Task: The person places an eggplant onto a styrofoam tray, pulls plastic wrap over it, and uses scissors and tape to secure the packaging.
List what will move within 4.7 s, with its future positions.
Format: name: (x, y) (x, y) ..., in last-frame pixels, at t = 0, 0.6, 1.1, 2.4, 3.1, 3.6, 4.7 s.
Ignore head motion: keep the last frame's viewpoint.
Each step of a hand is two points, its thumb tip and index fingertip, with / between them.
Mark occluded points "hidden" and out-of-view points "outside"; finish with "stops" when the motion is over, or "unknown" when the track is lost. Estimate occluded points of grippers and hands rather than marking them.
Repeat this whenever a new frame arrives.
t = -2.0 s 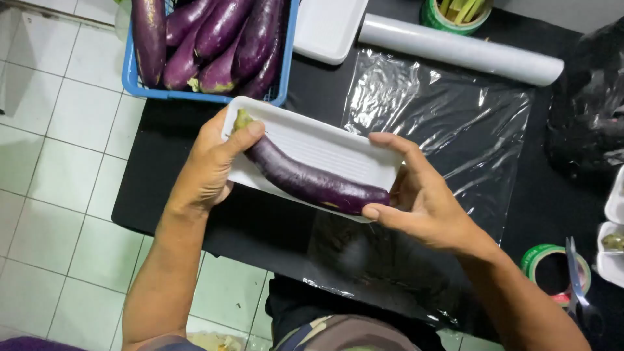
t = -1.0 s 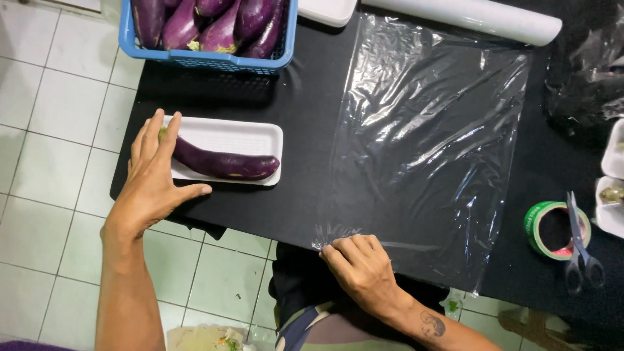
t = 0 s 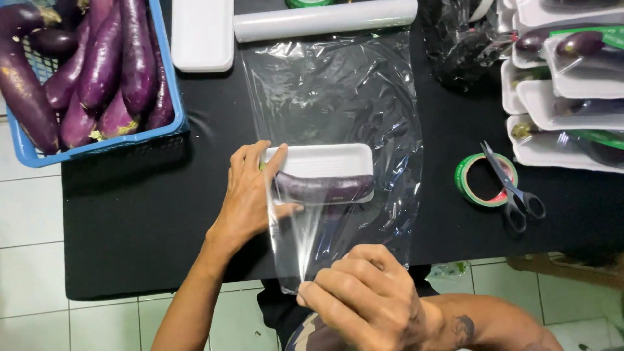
white styrofoam tray: (318, 172) (349, 152) stops
long purple eggplant: (318, 189) (353, 167) stops
clear plastic wrap sheet: (336, 151) (347, 146) (349, 130) (357, 151) (349, 151) (351, 149) (347, 140)
left hand: (303, 210)/(284, 148) (258, 185)/(268, 168) (275, 213)/(280, 218) (274, 232)/(277, 234) (270, 235)/(272, 238) (279, 231)/(272, 232) (411, 294)/(429, 263)
right hand: (314, 303)/(308, 288) (290, 269)/(303, 280) (349, 272)/(338, 260) (452, 214)/(451, 221) (435, 218)/(441, 222) (440, 220)/(448, 222) (432, 115)/(435, 102)

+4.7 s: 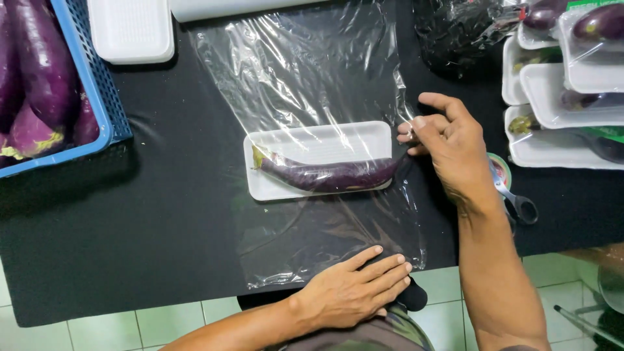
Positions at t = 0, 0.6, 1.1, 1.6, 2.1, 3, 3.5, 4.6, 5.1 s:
left hand: (388, 313)/(408, 280) (385, 319)/(406, 287) (383, 319)/(404, 289) (382, 318)/(405, 288) (387, 317)/(408, 293) (260, 248)/(231, 214) (272, 249)/(237, 210) (272, 270)/(235, 223) (269, 277)/(234, 232)
right hand: (415, 118)/(420, 99) (403, 129)/(397, 141) (395, 130)/(388, 133) (401, 122)/(393, 130) (410, 123)/(406, 132) (436, 206)/(447, 176) (426, 140)/(425, 142) (423, 254)/(423, 260) (428, 273)/(429, 253)

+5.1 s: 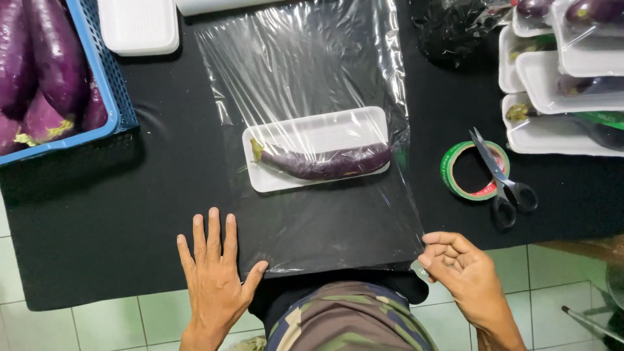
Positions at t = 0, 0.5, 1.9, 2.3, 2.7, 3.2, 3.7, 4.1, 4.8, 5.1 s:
white styrofoam tray: (316, 148) (316, 148) (321, 148) (317, 142) (323, 130) (317, 95) (320, 91) (320, 86) (316, 91) (318, 78)
long purple eggplant: (320, 165) (320, 165) (322, 164) (319, 149) (324, 126) (321, 70) (323, 70) (324, 65) (319, 73) (318, 59)
clear plastic wrap sheet: (317, 137) (319, 135) (311, 126) (303, 97) (302, 78) (297, 60) (300, 50) (300, 46) (300, 46) (299, 31)
left hand: (265, 261)/(230, 216) (266, 266)/(229, 217) (276, 194)/(276, 129) (266, 181)/(276, 117) (244, 156)/(271, 94) (251, 125)/(241, 47) (248, 108)/(250, 50) (251, 108)/(246, 59) (251, 112)/(246, 67) (244, 81)/(241, 45)
right hand: (423, 259)/(424, 240) (430, 254)/(428, 258) (367, 168)/(353, 133) (387, 125)/(352, 113) (410, 117)/(360, 88) (394, 95)/(361, 55) (412, 86)/(363, 55) (406, 76)/(370, 40) (374, 102)/(349, 36) (395, 70)/(362, 26)

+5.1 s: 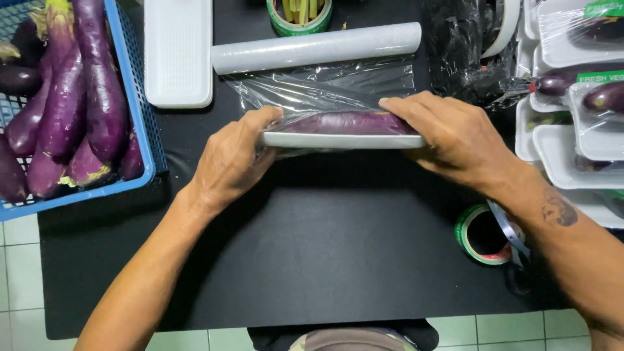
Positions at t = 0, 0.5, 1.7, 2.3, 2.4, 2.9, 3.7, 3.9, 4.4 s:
white styrofoam tray: (341, 139) (343, 203) (343, 212) stops
long purple eggplant: (343, 124) (344, 208) (347, 225) stops
roll of plastic wrap: (316, 49) (316, 49) (333, 56) (329, 63) stops
clear plastic wrap sheet: (327, 98) (327, 135) (341, 143) (341, 143) (341, 143) (342, 147) (337, 150) stops
left hand: (273, 139)/(274, 115) (295, 219)/(300, 202) (269, 67)/(288, 43) (244, 215)/(247, 196) (235, 189)/(238, 172) (248, 154)/(253, 163) (255, 218)/(260, 223) (249, 227)/(256, 232) (253, 235)/(257, 242)
right hand: (415, 139)/(387, 103) (393, 200)/(385, 191) (405, 224)/(431, 195) (426, 241)/(436, 223) (424, 239)/(435, 221) (420, 234)/(429, 219) (414, 229)/(421, 214) (411, 230)/(422, 214) (413, 227)/(430, 209)

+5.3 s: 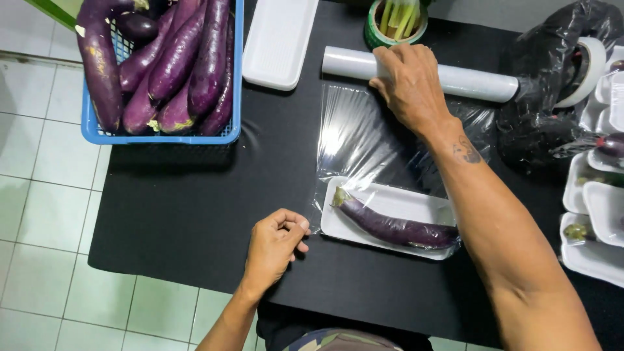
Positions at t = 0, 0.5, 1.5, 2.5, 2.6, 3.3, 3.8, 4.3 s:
roll of plastic wrap: (419, 74) (423, 80) (431, 86) stops
clear plastic wrap sheet: (390, 158) (394, 162) (393, 164) (395, 167) (396, 167) (394, 171) stops
right hand: (374, 84)/(377, 52) (375, 88)/(386, 53) (498, 184)/(486, 193) (488, 238)/(477, 250) (490, 241)/(482, 249) (485, 252)/(477, 259) (497, 250)/(487, 259) (491, 260)/(484, 262)

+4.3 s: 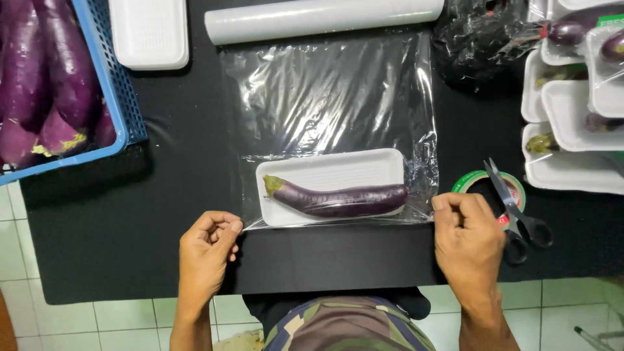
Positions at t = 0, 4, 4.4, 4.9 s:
roll of plastic wrap: (324, 17) outside (309, 6) (309, 10)
clear plastic wrap sheet: (330, 127) (333, 97) (329, 111) (320, 118)
black-handled scissors: (514, 213) (488, 124) (476, 124) (462, 124)
left hand: (237, 222)/(240, 224) outside (311, 23)/outside (405, 83)/(433, 97)
right hand: (443, 201)/(437, 204) (497, 162)/(486, 137) (481, 151)/(477, 137) (471, 156)/(458, 136)

